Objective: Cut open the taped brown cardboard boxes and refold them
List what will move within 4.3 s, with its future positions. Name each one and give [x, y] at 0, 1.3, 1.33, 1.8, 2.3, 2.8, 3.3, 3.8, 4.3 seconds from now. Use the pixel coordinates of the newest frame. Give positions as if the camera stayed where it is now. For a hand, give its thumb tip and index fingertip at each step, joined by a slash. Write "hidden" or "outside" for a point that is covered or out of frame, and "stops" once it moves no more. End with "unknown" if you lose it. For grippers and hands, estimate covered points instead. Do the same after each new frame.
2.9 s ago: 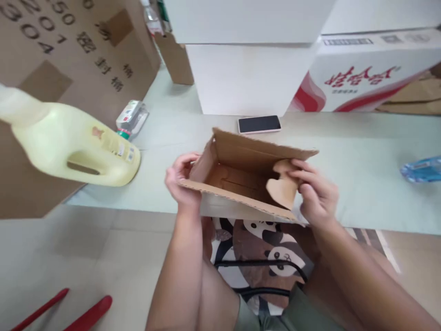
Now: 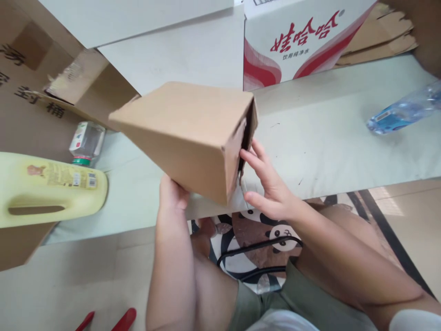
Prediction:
taped brown cardboard box: [193, 138] [220, 152] [218, 154] stops
white utility knife: hidden hidden hidden hidden hidden [255, 156] [280, 139] [289, 147] [285, 215]
left hand: [176, 158]/[187, 158] [209, 171]/[206, 175] [204, 169]/[202, 171] [209, 186]/[219, 171] [210, 181]/[220, 183] [210, 182]/[220, 183] [209, 182]/[220, 183] [216, 180]/[226, 180] [220, 182]/[227, 183]
right hand: [241, 199]/[234, 154] [245, 185]/[236, 165] [243, 186]/[234, 167] [239, 190]/[231, 171] [256, 174]/[238, 159] [259, 165]/[257, 146] [289, 149]/[288, 146] [304, 177]/[304, 170] [278, 220]/[276, 227]

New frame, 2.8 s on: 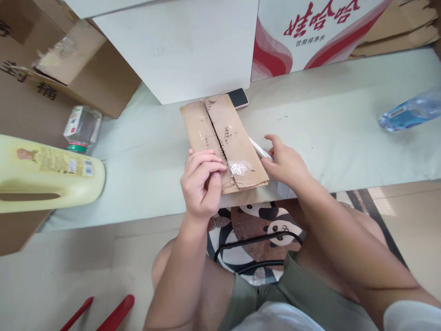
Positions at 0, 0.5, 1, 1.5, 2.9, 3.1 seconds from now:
white utility knife: [260, 150] [293, 129] [314, 133] [301, 209] hidden [299, 125]
left hand: [216, 173]/[226, 174] [214, 172]/[226, 175] [222, 171]/[233, 171] [227, 174]/[234, 174] [248, 182]/[231, 160] [247, 182]/[226, 152]
right hand: [264, 158]/[263, 139] [303, 140]/[302, 138] [333, 166]/[327, 161] [293, 214]/[291, 221] unknown

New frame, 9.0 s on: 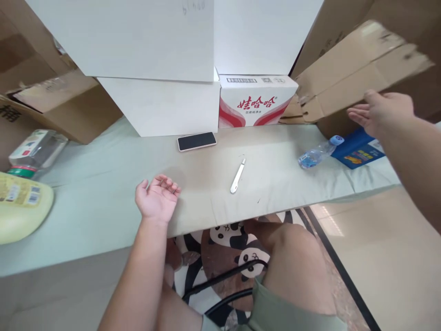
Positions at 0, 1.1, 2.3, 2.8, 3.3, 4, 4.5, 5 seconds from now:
taped brown cardboard box: [69, 109] [69, 109] [77, 110] [76, 113] [149, 204] [180, 195] [186, 190] [193, 192]
left hand: [145, 177]/[159, 179] [54, 207]/[59, 211] [47, 212]/[42, 215] [33, 221]/[27, 225] outside/[19, 214] [101, 185]/[121, 182] [135, 181]/[138, 179] [151, 179]/[161, 170]

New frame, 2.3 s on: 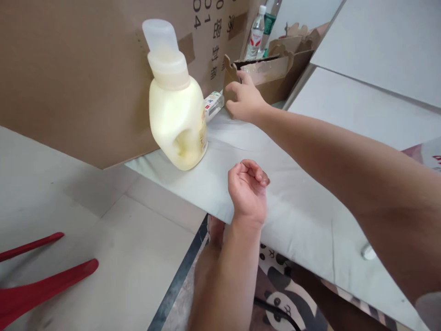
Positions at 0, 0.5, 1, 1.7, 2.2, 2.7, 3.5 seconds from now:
taped brown cardboard box: [258, 81] [257, 83] [308, 210] [366, 231] [348, 220] [342, 223] [382, 210]
left hand: [239, 164]/[254, 170] [231, 165]/[244, 172] [237, 162]/[249, 161] [341, 182]/[338, 185] [343, 189]/[333, 185] [329, 188]/[338, 183] unknown
right hand: [229, 105]/[224, 95] [237, 90]/[234, 90] [410, 251]/[386, 260] outside [431, 270]/outside outside/[436, 247] outside

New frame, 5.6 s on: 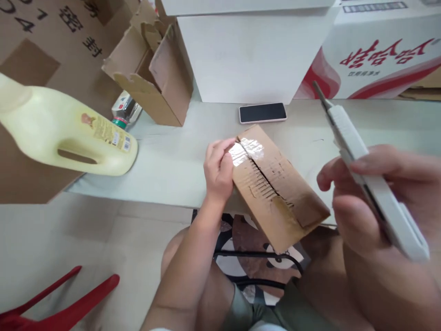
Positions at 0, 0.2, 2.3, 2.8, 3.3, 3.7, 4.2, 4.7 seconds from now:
taped brown cardboard box: [277, 187] [270, 188] hidden [236, 169] [245, 159] [250, 155] [248, 160] [233, 153]
white utility knife: hidden [296, 194] [308, 162] stops

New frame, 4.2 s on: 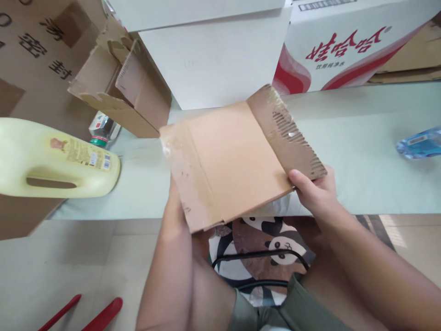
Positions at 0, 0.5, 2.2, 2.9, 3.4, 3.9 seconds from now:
taped brown cardboard box: [238, 161] [222, 157] [414, 59] stops
taped brown cardboard box: [125, 87] [125, 87] [125, 87] [125, 87] [146, 115] [231, 186]
left hand: [177, 147]/[190, 155] [163, 147]/[178, 157] [188, 147]/[194, 146] [130, 165]/[134, 165] [108, 179]/[107, 185] [120, 163]/[177, 159]
right hand: [286, 169]/[288, 178] [300, 152]/[293, 154] outside [152, 133]/[135, 112] [153, 114]/[151, 103] unknown

